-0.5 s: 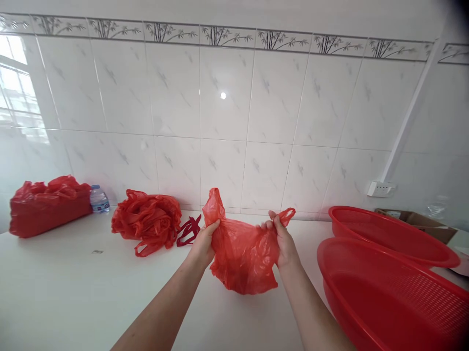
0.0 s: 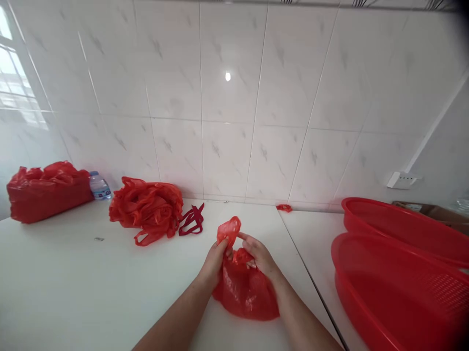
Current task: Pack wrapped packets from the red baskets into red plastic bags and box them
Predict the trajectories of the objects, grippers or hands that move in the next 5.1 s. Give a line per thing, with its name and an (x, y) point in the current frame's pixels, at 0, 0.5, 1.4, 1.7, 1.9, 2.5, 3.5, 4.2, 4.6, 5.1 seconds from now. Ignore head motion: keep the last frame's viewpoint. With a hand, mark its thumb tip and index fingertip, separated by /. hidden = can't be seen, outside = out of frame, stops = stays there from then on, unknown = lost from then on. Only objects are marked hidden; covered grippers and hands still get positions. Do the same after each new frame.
red plastic bag: (245, 286) (251, 287) (249, 291) (251, 282) (249, 265) (253, 269) (237, 263) (253, 267) (251, 261) (247, 266)
left hand: (231, 238)/(226, 252) (249, 261)/(247, 239) (241, 260)/(243, 261) (235, 253)/(238, 255) (221, 239)/(221, 244) (241, 254)/(222, 228) (220, 254)/(226, 241) (225, 244)/(227, 250) (218, 238)/(219, 244) (228, 256)/(229, 240)
right hand: (244, 240)/(235, 235) (248, 238)/(246, 246) (251, 252)/(246, 250) (260, 241)/(255, 234) (278, 235)/(277, 233) (266, 239)/(264, 236) (258, 242)/(251, 241) (272, 238)/(265, 240) (278, 236)/(274, 237) (267, 242)/(260, 237)

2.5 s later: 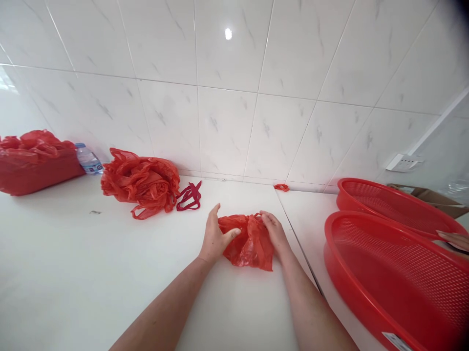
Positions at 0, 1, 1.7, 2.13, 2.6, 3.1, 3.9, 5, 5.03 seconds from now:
red plastic bag: (248, 242) (233, 237) (248, 241) (246, 235) (242, 239) (245, 237) (244, 237) (239, 240) (239, 240)
left hand: (237, 229)/(219, 205) (216, 228)/(222, 217) (221, 220)/(223, 225) (215, 214)/(215, 219) (225, 230)/(225, 216) (214, 221)/(217, 222) (212, 213)/(222, 214) (231, 237)/(238, 223) (230, 237)/(238, 223)
right hand: (262, 216)/(260, 213) (254, 218)/(247, 217) (268, 215)/(261, 216) (273, 213)/(269, 213) (262, 218)/(256, 214) (269, 214)/(268, 215) (269, 215)/(265, 214) (251, 227)/(247, 220) (251, 226)/(248, 220)

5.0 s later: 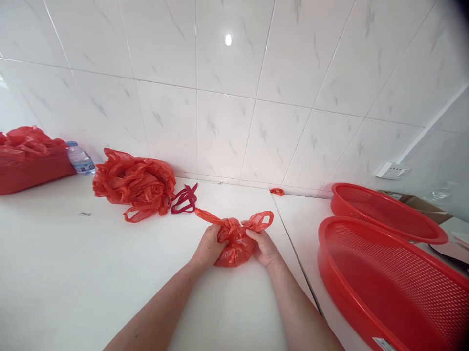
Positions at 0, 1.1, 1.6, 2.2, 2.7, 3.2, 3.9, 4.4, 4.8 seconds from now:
left hand: (226, 241)/(234, 227) (226, 242)/(237, 234) (229, 241)/(241, 232) (227, 229)/(231, 219) (221, 222)/(227, 229) (224, 224)/(230, 225) stops
right hand: (247, 230)/(244, 224) (248, 229)/(244, 227) (247, 227)/(243, 227) (251, 222)/(245, 223) stops

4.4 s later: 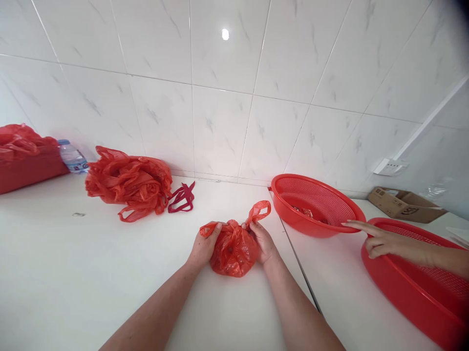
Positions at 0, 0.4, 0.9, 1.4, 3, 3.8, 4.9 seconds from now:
bundle of red plastic bags: (129, 181) (129, 181) (129, 181) (129, 181) (129, 181) (139, 186) (150, 211)
left hand: (222, 223)/(228, 224) (222, 224)/(228, 223) (222, 224)/(228, 223) (226, 228)/(227, 221) outside (134, 179)/(131, 178) (177, 228)/(156, 185)
right hand: (250, 221)/(248, 226) (250, 222)/(248, 226) (250, 221)/(248, 225) (251, 221)/(249, 226) (245, 225)/(242, 222) (245, 223)/(241, 222) (182, 206)/(175, 204)

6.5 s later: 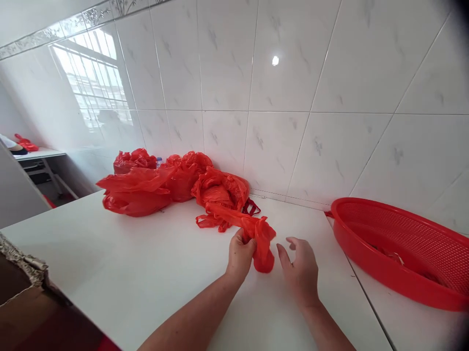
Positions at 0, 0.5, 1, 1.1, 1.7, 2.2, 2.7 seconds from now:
red plastic bag: (256, 237) (267, 248) (285, 255) (282, 261) (279, 257) (275, 245) (271, 257)
left hand: (259, 240)/(257, 241) (250, 234)/(251, 236) (254, 251)/(263, 229) (254, 254)/(266, 250) (261, 238)/(263, 241) (268, 265)/(282, 254) (256, 268)/(260, 252)
right hand: (279, 246)/(284, 241) (288, 247)/(288, 248) (313, 244)/(311, 245) (312, 245)/(311, 245) (296, 262)/(298, 250) (291, 267)/(298, 246) (323, 262)/(318, 257)

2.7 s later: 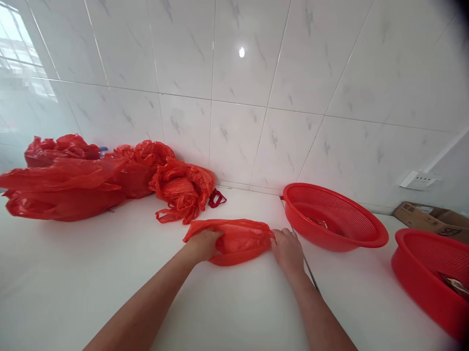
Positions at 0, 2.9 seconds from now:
left hand: (219, 253)/(224, 238) (203, 221)/(210, 220)

